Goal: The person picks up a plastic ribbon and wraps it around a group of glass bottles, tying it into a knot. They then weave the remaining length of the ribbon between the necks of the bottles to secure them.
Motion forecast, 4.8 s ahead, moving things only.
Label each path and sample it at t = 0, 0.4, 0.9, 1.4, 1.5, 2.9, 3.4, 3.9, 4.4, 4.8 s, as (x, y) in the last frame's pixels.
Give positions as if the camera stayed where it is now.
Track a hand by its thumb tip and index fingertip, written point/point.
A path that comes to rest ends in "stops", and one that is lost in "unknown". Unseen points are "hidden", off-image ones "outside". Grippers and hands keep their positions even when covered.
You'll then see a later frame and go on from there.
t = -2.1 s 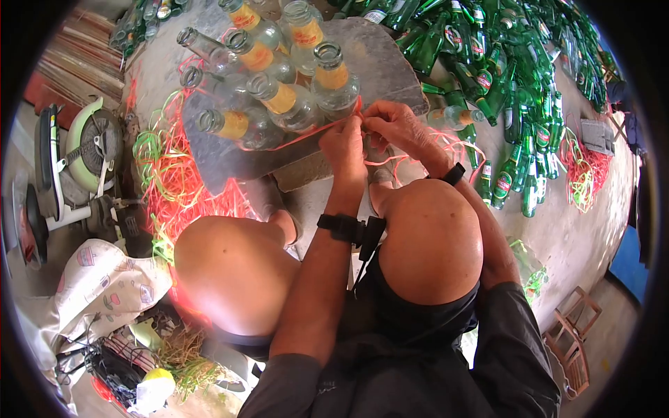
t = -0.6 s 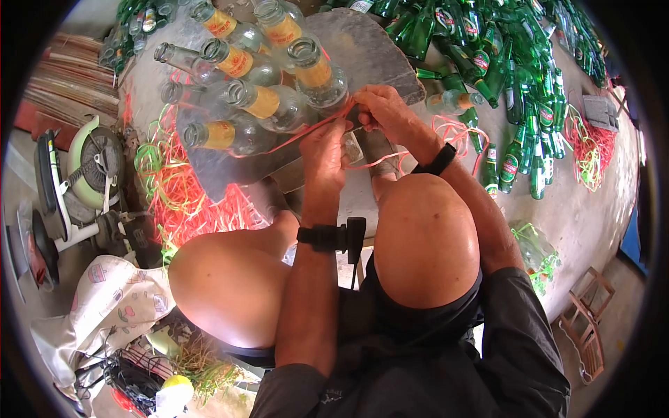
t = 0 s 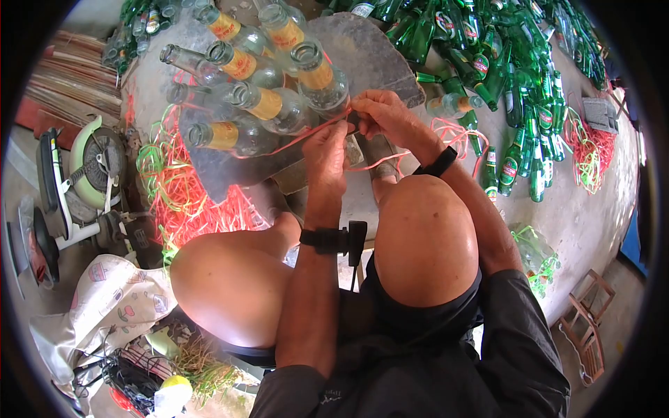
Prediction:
left hand: (346, 120)/(347, 127) (341, 119)/(343, 124) (344, 123)/(353, 130) (338, 156)/(337, 146) (327, 156)/(325, 144) (264, 106)/(251, 90) (261, 100)/(251, 83) (272, 102)/(255, 91) (279, 114)/(263, 98) (285, 115)/(261, 102)
right hand: (355, 102)/(353, 112) (353, 99)/(349, 106) (357, 104)/(355, 114) (387, 44)/(383, 53) (381, 24)/(379, 34) (221, 15)/(207, 4) (219, 24)/(210, 8) (214, 25)/(216, 11) (215, 23)/(217, 9) (217, 26)/(206, 6)

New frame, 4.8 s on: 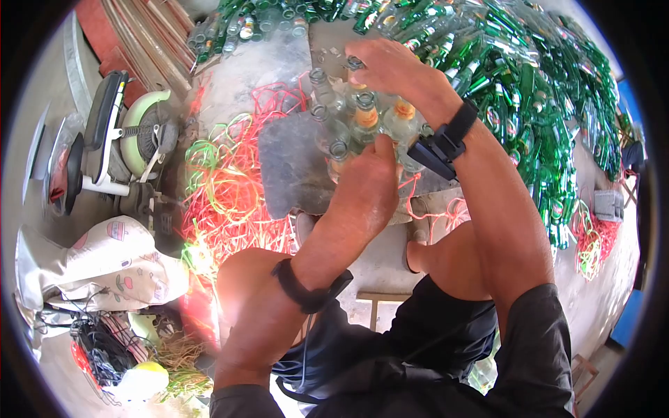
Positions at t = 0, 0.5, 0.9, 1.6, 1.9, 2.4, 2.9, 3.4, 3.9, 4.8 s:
clear glass bottle with yellow label: (366, 118) (366, 118) (366, 118) (366, 118) (366, 118) (366, 118) (366, 118) (366, 126) (369, 130) (363, 133)
left hand: (397, 167)/(387, 151) (396, 168)/(387, 157) (391, 175)/(387, 157) (390, 177)/(387, 159) (391, 181)/(388, 160) (396, 171)/(386, 158) (398, 172)/(384, 152) (394, 172)/(379, 145) (395, 170)/(383, 134) (400, 174)/(382, 153)
right hand: (356, 74)/(351, 52) (356, 77)/(356, 60) (352, 75)/(353, 56) (354, 69)/(351, 52) (355, 65)/(351, 49) (356, 71)/(350, 50) (355, 98)/(356, 75) (365, 120)/(372, 106) (370, 128)/(378, 114) (362, 96)/(372, 90)

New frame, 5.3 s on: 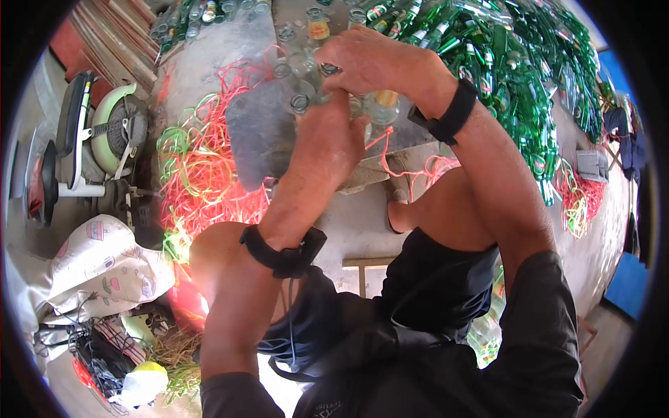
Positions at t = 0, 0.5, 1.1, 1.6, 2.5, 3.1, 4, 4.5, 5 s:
clear glass bottle with yellow label: hidden hidden hidden hidden (471, 147) (485, 130) outside (307, 13) (312, 29)
clear glass bottle with yellow label: (332, 86) (335, 86) (337, 87) (342, 78) (347, 82) (350, 85) hidden hidden hidden
left hand: (361, 119)/(347, 95) (361, 124)/(340, 97) (367, 125)/(349, 98) (359, 122)/(343, 91) (364, 113)/(350, 82) (359, 105)/(348, 67) (359, 125)/(347, 99) (344, 124)/(341, 108) (344, 129)/(342, 108)
right hand: (331, 82)/(333, 65) (338, 83)/(330, 65) (351, 90)/(345, 76) (354, 80)/(335, 65) (474, 145)/(484, 137) (501, 120)/(509, 122) outside outside outside

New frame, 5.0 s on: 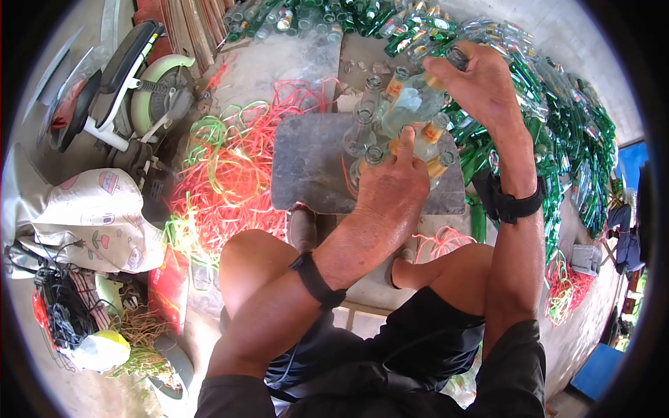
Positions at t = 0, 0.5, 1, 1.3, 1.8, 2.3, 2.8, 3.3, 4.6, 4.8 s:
clear glass bottle with yellow label: (418, 98) (412, 101) (409, 106) (403, 111) (400, 117) stops
left hand: (402, 186)/(406, 169) (403, 184)/(409, 169) (410, 184)/(413, 164) (410, 185)/(412, 167) (409, 184)/(413, 164) (411, 186)/(418, 162) (411, 185)/(418, 158) (411, 183)/(416, 162) (412, 186)/(423, 162) (414, 187)/(424, 162)
right hand: (432, 63)/(446, 63) (426, 65)/(444, 66) (416, 75)/(432, 71) (407, 88)/(423, 80) (401, 96)/(420, 88) (397, 108)/(418, 100) (397, 106)/(419, 102) (397, 104)/(413, 96) (393, 98)/(411, 105) (393, 99)/(406, 103)

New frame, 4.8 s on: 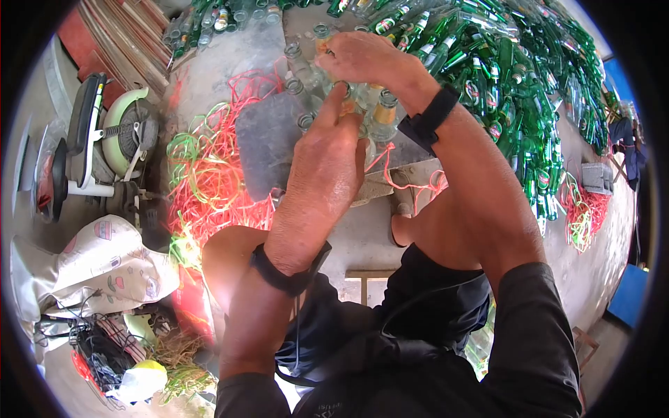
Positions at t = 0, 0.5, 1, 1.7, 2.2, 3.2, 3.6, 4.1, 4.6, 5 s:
red plastic ribbon: (390, 147) (390, 147) (390, 147) (391, 152) (399, 150) (406, 115) (394, 104) (391, 99) (385, 97) (387, 91)
left hand: (358, 144)/(360, 114) (359, 142)/(359, 114) (362, 144)/(358, 116) (366, 139)/(360, 111) (389, 137)/(390, 114) (413, 127)/(373, 93) (398, 112)/(378, 98) (396, 110)/(383, 94) stops
right hand: (319, 60)/(339, 58) (339, 50)/(346, 47) (425, 113)/(429, 117) (396, 191)/(397, 192) (420, 152)/(424, 159) (424, 102)/(438, 106) (410, 87)/(419, 91) (390, 81)/(409, 80) (385, 77)/(402, 76) (390, 73)/(412, 74)

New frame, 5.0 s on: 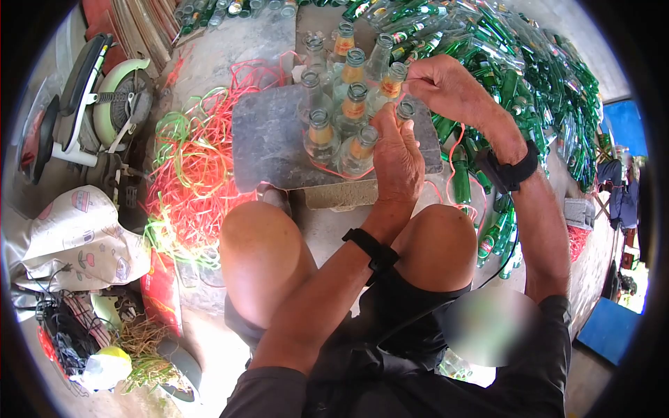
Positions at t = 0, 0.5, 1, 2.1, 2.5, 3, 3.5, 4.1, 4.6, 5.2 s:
red plastic ribbon: (400, 101) (407, 122) (409, 131) (417, 140) (418, 145) (429, 175) (450, 176) (414, 124) (303, 57) (297, 61)
left hand: (409, 121)/(397, 99) (408, 125)/(394, 103) (407, 126)/(391, 102) (410, 170)/(397, 129) (415, 172)/(425, 151) (398, 165)/(397, 157) (385, 156)/(395, 155) (354, 160)/(375, 161) (326, 155)/(351, 158) (319, 148)/(346, 158)
right hand: (409, 85)/(429, 89) (422, 110)/(433, 118) (423, 132)/(424, 133) (429, 164)/(435, 160) (431, 176)/(437, 176) (505, 202)/(509, 210) (574, 202)/(578, 214) (545, 99)/(538, 107) (379, 13)/(379, 16) (329, 21)/(336, 23)

